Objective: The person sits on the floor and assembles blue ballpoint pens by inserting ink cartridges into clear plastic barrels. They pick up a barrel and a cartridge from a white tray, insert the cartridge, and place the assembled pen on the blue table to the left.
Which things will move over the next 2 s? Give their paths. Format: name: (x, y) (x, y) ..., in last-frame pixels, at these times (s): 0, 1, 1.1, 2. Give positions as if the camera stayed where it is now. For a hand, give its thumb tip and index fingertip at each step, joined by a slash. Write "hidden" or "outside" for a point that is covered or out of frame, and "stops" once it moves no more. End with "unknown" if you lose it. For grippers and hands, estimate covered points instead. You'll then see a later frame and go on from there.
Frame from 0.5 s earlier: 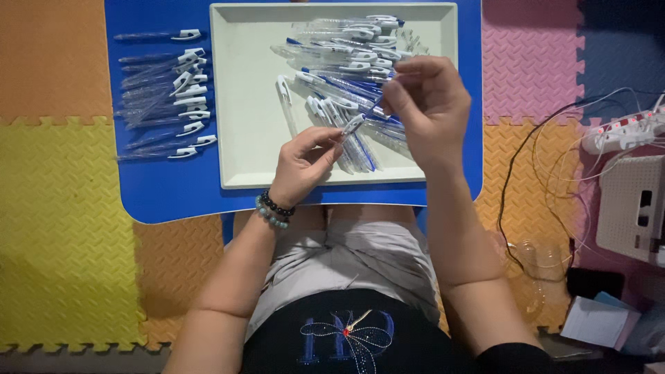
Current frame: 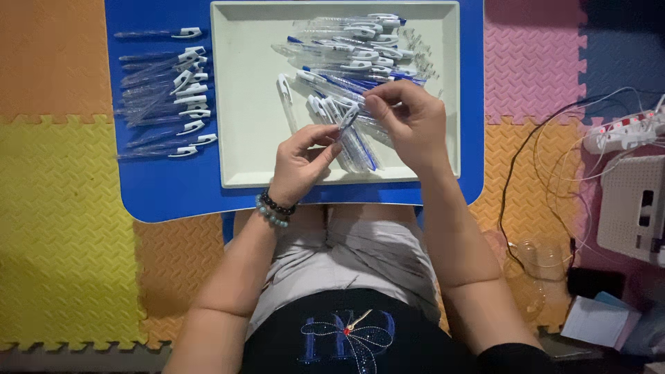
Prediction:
clear pen barrel with white clip: (344, 124) (327, 111) stops
left hand: (342, 145)/(338, 126) (328, 135)/(322, 115) stops
right hand: (365, 97)/(368, 95) (354, 152)/(357, 150) (351, 150)/(357, 152) (347, 153)/(354, 146)

